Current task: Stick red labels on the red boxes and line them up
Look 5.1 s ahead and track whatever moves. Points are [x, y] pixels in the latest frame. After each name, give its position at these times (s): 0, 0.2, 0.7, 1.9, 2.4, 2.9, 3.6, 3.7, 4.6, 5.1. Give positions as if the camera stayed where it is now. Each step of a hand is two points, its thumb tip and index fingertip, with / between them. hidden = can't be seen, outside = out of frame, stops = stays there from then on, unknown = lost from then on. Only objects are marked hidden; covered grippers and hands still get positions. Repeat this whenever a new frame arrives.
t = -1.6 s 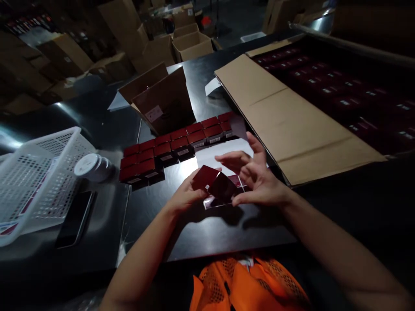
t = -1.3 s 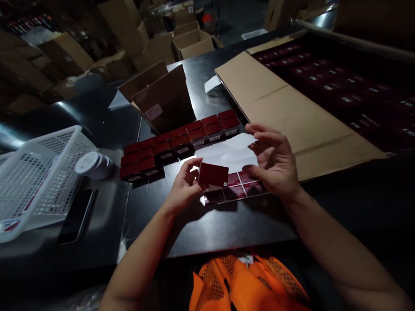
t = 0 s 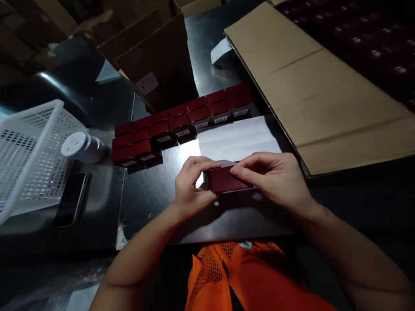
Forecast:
small red box: [227, 178] [226, 178] [225, 178] [211, 145] [190, 137] [206, 155] [203, 153] [204, 154] [215, 164] [213, 166]
red label: hidden hidden hidden hidden hidden [230, 173] [230, 173] [229, 173] [265, 82] [251, 143]
left hand: [223, 184]/[221, 165] [225, 185]/[220, 164] [230, 189]/[220, 165] [237, 188]/[227, 165] [216, 175]/[206, 162] [215, 169]/[199, 150] [216, 161]/[198, 148] [217, 161]/[199, 148] [223, 176]/[209, 154] [222, 171]/[212, 155]
right hand: [228, 169]/[234, 171] [229, 169]/[235, 171] [230, 168]/[235, 171] [220, 149]/[211, 124] [196, 150]/[196, 110] [241, 175]/[234, 158] [232, 175]/[231, 161] [232, 176]/[230, 164] [224, 169]/[254, 111] [269, 139]/[276, 129]

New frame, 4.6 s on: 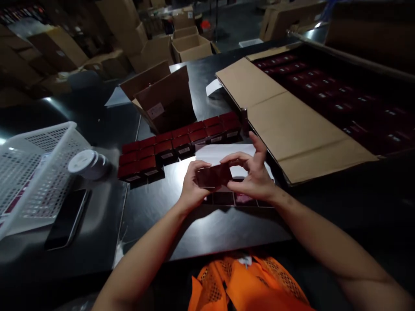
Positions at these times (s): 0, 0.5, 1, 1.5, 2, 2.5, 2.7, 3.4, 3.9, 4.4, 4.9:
small red box: [213, 176] [212, 179] [219, 186] [219, 186] [218, 186] [214, 182] [215, 179] [167, 163] stops
red label: [244, 121] [240, 157] [215, 180] [212, 179] [213, 180] [216, 178] [211, 178] hidden hidden hidden hidden
left hand: [221, 187]/[208, 169] [220, 183]/[211, 169] [220, 188]/[218, 175] [219, 187]/[216, 175] [221, 188]/[217, 175] [225, 188]/[213, 172] [222, 190]/[209, 168] [236, 208]/[228, 179] [224, 201]/[219, 182] [228, 209]/[228, 180] [227, 209]/[227, 181]
right hand: [222, 180]/[241, 135] [253, 155]/[257, 148] [224, 177]/[228, 177] [222, 177]/[227, 176] [223, 177]/[226, 175] [232, 168]/[240, 138] [224, 190]/[221, 162] [176, 166]/[169, 154] [208, 171]/[208, 155] [250, 197]/[245, 185] [252, 198]/[249, 189]

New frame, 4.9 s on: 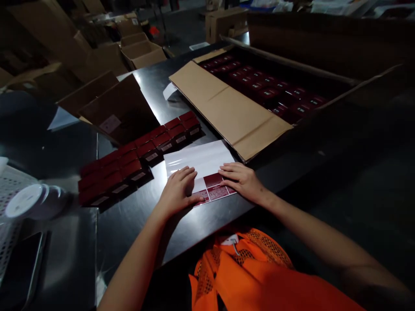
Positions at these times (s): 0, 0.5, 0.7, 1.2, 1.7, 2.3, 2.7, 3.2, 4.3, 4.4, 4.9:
small red box: hidden hidden hidden hidden [180, 173] [181, 173] [178, 176] [167, 177] [183, 177] stops
red label: [213, 180] [236, 174] [333, 9] [306, 8] [181, 136] [199, 123] [197, 156] [192, 171] [188, 177] stops
left hand: [203, 198]/[198, 173] [201, 197]/[198, 173] [202, 198]/[198, 174] [197, 185]/[191, 166] [184, 185]/[170, 158] [181, 180]/[171, 165] [187, 181]/[163, 160] [184, 181]/[153, 158] [182, 181]/[177, 169] stops
right hand: [221, 181]/[217, 175] [250, 170]/[248, 167] [274, 107]/[303, 50] [249, 87]/[291, 39] [189, 171]/[182, 137] [201, 141]/[209, 126] [196, 151]/[201, 147] [188, 166]/[194, 161] [188, 167]/[191, 164] stops

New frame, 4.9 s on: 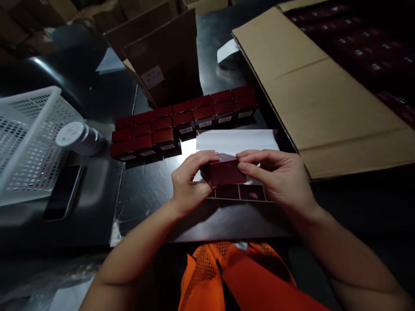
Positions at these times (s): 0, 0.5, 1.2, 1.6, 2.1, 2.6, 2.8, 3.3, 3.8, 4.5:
small red box: [222, 170] [209, 157] [231, 170] [232, 171] [233, 170] [234, 172] [234, 172] [234, 171] [214, 154] [233, 173]
red label: [227, 172] [208, 157] hidden hidden hidden hidden hidden hidden hidden hidden
red label: [278, 190] [278, 190] [278, 190] [278, 190] [278, 190] [279, 198] [281, 199] [314, 223] [293, 86] [268, 114]
left hand: [221, 175]/[220, 159] [223, 169]/[202, 150] [238, 177]/[225, 162] [235, 172]/[224, 161] [238, 174]/[225, 161] [240, 177]/[226, 162] [240, 178]/[226, 162] [238, 175]/[226, 162] [216, 173]/[217, 142] [233, 185]/[226, 153]
right hand: [237, 163]/[241, 160] [247, 155]/[259, 136] [264, 192]/[263, 176] [269, 192]/[271, 184] [281, 194]/[273, 193] [277, 189]/[277, 187] [281, 192]/[277, 189] [292, 216]/[282, 217] [230, 171]/[276, 104] [238, 184]/[274, 134]

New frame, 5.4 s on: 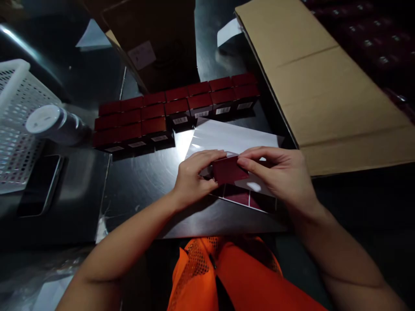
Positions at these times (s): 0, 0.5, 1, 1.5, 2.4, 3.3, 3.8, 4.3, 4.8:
small red box: [228, 169] [227, 169] [228, 168] [226, 165] [213, 128] [178, 125] stops
white sheet of red labels: [233, 155] [233, 155] [233, 155] [233, 155] [254, 191] [239, 187] [255, 176] stops
left hand: [227, 175]/[230, 156] [226, 175]/[230, 156] [226, 176]/[230, 156] [230, 180]/[226, 154] [236, 210]/[221, 183] [216, 223]/[233, 180] [212, 213]/[228, 174] [220, 206]/[231, 183] [221, 208]/[232, 181]

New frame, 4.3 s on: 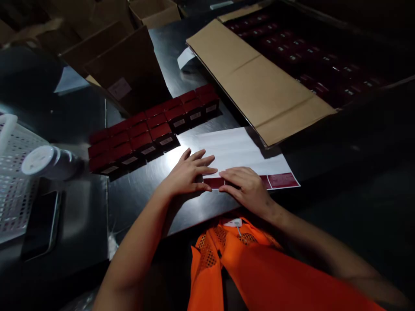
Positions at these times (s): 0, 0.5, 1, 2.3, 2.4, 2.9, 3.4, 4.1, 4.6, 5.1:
small red box: hidden hidden hidden hidden hidden [202, 139] [188, 150] [193, 154] [202, 169] [202, 154]
red label: [213, 182] [213, 182] [216, 185] [328, 46] [338, 33] [224, 68] [237, 80] [224, 127] [191, 130] [204, 123]
left hand: [213, 191]/[218, 171] [214, 192]/[218, 169] [214, 198]/[218, 169] [219, 211]/[222, 168] [219, 211]/[222, 167] [207, 164]/[166, 137] [196, 157]/[178, 142] [184, 151]/[189, 137] [186, 145]/[201, 150] [205, 166]/[195, 143]
right hand: [219, 186]/[218, 176] [223, 185]/[220, 179] [228, 187]/[225, 190] unknown

